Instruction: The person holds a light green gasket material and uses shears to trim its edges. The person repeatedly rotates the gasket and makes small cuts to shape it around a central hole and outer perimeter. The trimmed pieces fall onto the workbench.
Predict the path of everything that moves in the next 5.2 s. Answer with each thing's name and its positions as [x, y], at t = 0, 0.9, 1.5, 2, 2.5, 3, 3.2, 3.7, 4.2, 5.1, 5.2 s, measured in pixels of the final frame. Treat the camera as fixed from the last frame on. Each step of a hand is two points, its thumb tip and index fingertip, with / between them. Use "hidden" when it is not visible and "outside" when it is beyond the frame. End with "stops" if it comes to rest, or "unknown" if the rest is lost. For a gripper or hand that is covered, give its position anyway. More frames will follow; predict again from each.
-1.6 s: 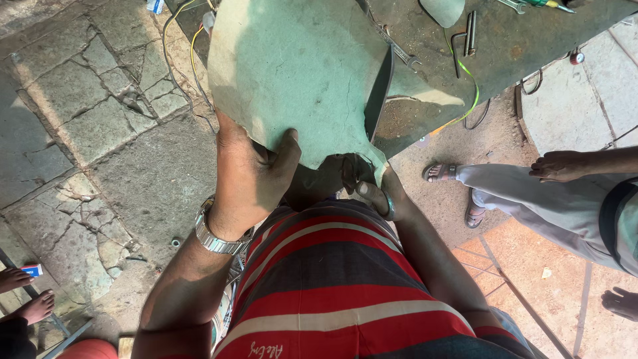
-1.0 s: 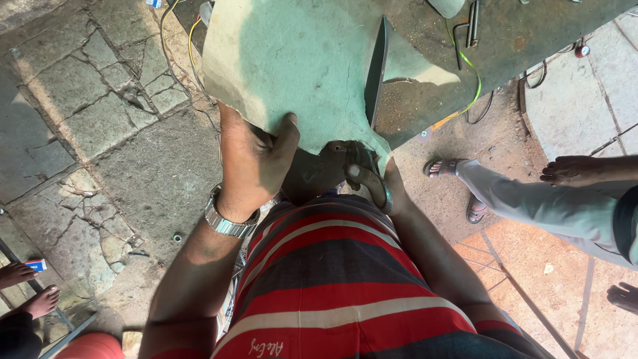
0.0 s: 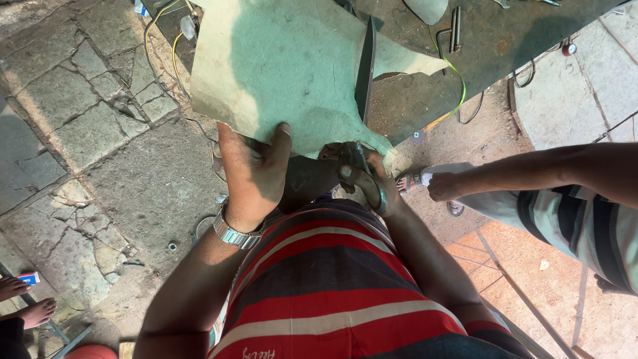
large light green gasket sheet: [281, 68] outside outside hidden hidden hidden hidden hidden hidden hidden hidden
large metal shears: [361, 125] [371, 126] [435, 146] [433, 154] [415, 138] [418, 78] stops
small light green gasket with holes: hidden [389, 86] [389, 86] [389, 86] [388, 82] [370, 141] [354, 127] [347, 140] [355, 144] [343, 180] [342, 180]
left hand: [285, 132]/[249, 98] [241, 51]/[176, 20] outside [365, 96]/[387, 89] [373, 89]/[379, 86] [355, 136]/[356, 118] [348, 140]/[350, 121] [348, 149]/[349, 130] [350, 150]/[353, 135] [339, 153]/[342, 149] [338, 157]/[339, 153]
right hand: [343, 168]/[340, 171] [374, 166]/[367, 168] [419, 171]/[408, 180] [410, 174]/[403, 187] [400, 163]/[402, 171] [399, 127]/[405, 118] [359, 142]/[365, 131] [353, 145]/[359, 140] [354, 150]/[360, 142] [348, 164]/[349, 147] [350, 161]/[349, 147]

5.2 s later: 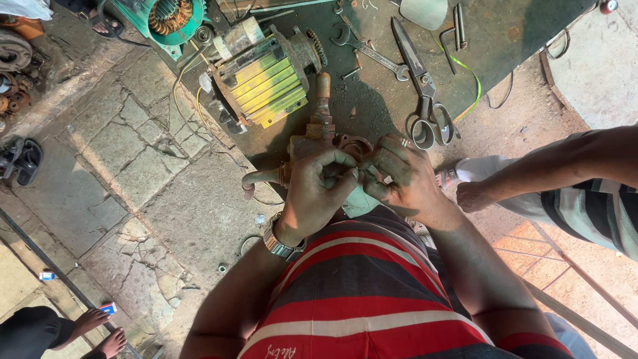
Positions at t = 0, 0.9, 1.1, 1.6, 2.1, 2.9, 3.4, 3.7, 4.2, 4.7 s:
small light green gasket with holes: [359, 199] [346, 203] [345, 203] [340, 205] [343, 206] [357, 202] [357, 183] [358, 175] [360, 157] [354, 156]
left hand: [357, 174]/[357, 169] [347, 181]/[344, 178] [346, 183]/[346, 180] [345, 181]/[350, 177] [346, 184]/[347, 182] [346, 177]/[349, 174] [333, 164]/[335, 161] [334, 164]/[339, 157] [348, 189]/[345, 169] [343, 178]/[331, 153]
right hand: [369, 176]/[366, 162] [355, 192]/[354, 169] [354, 192]/[352, 172] [353, 195]/[353, 177] [352, 189]/[356, 179] [395, 144]/[400, 145] [394, 161]/[383, 159] [381, 178]/[379, 159] [383, 163]/[388, 156] [354, 183]/[348, 174]

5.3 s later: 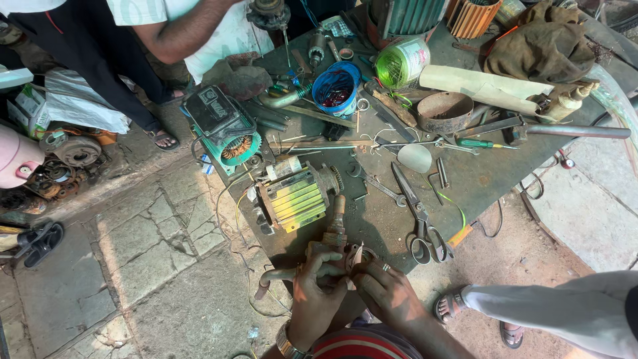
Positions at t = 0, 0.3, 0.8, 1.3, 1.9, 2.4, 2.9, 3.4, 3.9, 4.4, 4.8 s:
small light green gasket with holes: [357, 259] [358, 256] [354, 253] [347, 253] [346, 261] [348, 261] [336, 265] [338, 264] [344, 267] stops
left hand: [349, 280]/[341, 256] [350, 280]/[342, 256] [356, 281]/[348, 260] [346, 278]/[339, 263] [341, 277]/[333, 262] [343, 281]/[335, 266] [337, 283]/[332, 268] [337, 287]/[333, 271] [343, 289]/[327, 267] [342, 288]/[328, 272] [339, 286]/[325, 274]
right hand: [361, 291]/[356, 278] [353, 288]/[359, 281] [363, 274]/[369, 275] [355, 276]/[357, 270] [351, 285]/[347, 272] [349, 281]/[353, 278] [347, 279]/[343, 284] [350, 278]/[345, 281] [347, 290]/[346, 290] [347, 290]/[345, 289] [350, 298]/[342, 293]

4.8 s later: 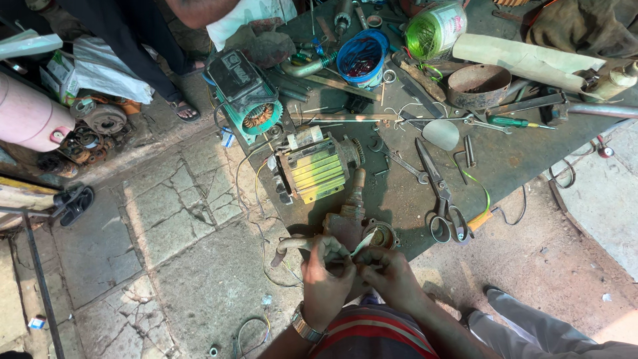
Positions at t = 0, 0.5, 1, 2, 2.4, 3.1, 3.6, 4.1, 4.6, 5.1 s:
large metal shears: [442, 190] [442, 190] [442, 190] [441, 193] [448, 203] [404, 275] [414, 263] [457, 245] [389, 297] [375, 283]
small light green gasket with holes: [363, 243] [364, 252] [373, 267] [369, 258] [357, 252] [331, 260] [351, 255] [373, 271] [356, 246] [351, 242]
left hand: [354, 258]/[341, 246] [342, 260]/[332, 245] [369, 252]/[370, 237] [366, 236]/[366, 234] [341, 234]/[340, 227] [329, 262]/[320, 249] [350, 257]/[340, 220] [384, 289]/[381, 262] [369, 259]/[365, 231] [365, 254]/[361, 229]
right hand: [364, 271]/[356, 266] [397, 247]/[392, 229] [377, 265]/[375, 256] [440, 227]/[449, 215] [449, 226]/[452, 228] [382, 325]/[378, 314] [374, 305]/[388, 293] [406, 288]/[419, 283] [389, 357]/[374, 312] [364, 339]/[358, 312]

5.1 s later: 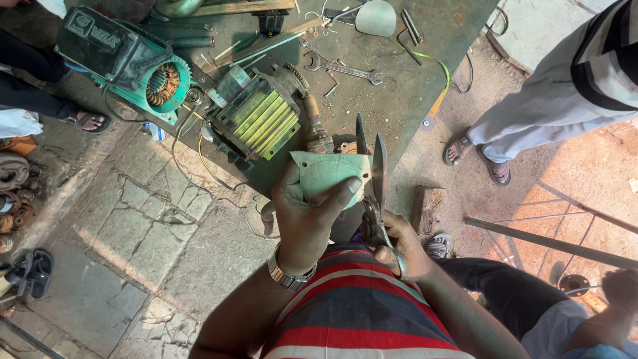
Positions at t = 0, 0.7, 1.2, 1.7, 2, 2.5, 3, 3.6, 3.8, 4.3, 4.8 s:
left hand: [351, 182]/[337, 159] [342, 186]/[326, 159] [341, 189]/[326, 166] [350, 192]/[335, 165] [352, 190]/[339, 166] [353, 197]/[338, 160] [353, 197]/[339, 152] [351, 198]/[335, 153] [351, 200]/[332, 152] [356, 199]/[342, 165] [360, 193]/[346, 168]
right hand: [383, 259]/[366, 237] [369, 251]/[356, 225] [367, 247]/[366, 231] [379, 255]/[371, 230] [376, 248]/[368, 226] [383, 256]/[376, 228] [385, 256]/[381, 233] [380, 260]/[377, 236] [374, 256]/[372, 237] [386, 262]/[373, 239] [380, 254]/[365, 229]

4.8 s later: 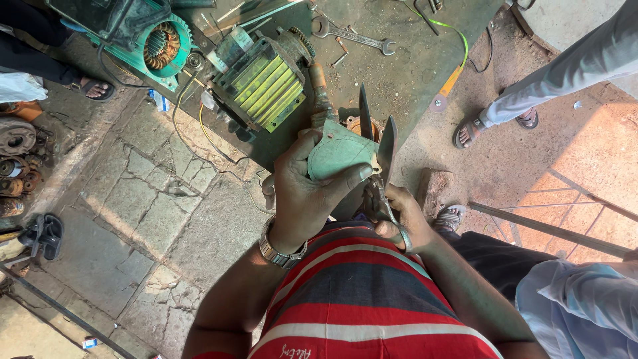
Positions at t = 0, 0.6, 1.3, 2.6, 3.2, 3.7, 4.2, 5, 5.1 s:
large metal shears: [377, 187] [377, 183] [378, 184] [382, 184] [383, 178] [386, 179] [388, 183] [403, 180] [407, 180]
small light green gasket with holes: [342, 154] [341, 153] [340, 158] [352, 147] [354, 146] [357, 150] [360, 157] [382, 156] [387, 156]
left hand: [364, 168]/[350, 142] [356, 159]/[347, 138] [359, 165]/[351, 150] [363, 165]/[363, 145] [364, 157]/[368, 140] [367, 160]/[369, 152] [370, 170]/[373, 149] [394, 169]/[396, 152] [400, 169]/[401, 154]
right hand: [381, 233]/[367, 208] [369, 220]/[365, 203] [372, 224]/[367, 199] [381, 220]/[372, 203] [382, 214]/[369, 192] [377, 215]/[371, 195] [379, 220]/[372, 198] [395, 218]/[387, 199] [403, 218]/[392, 195]

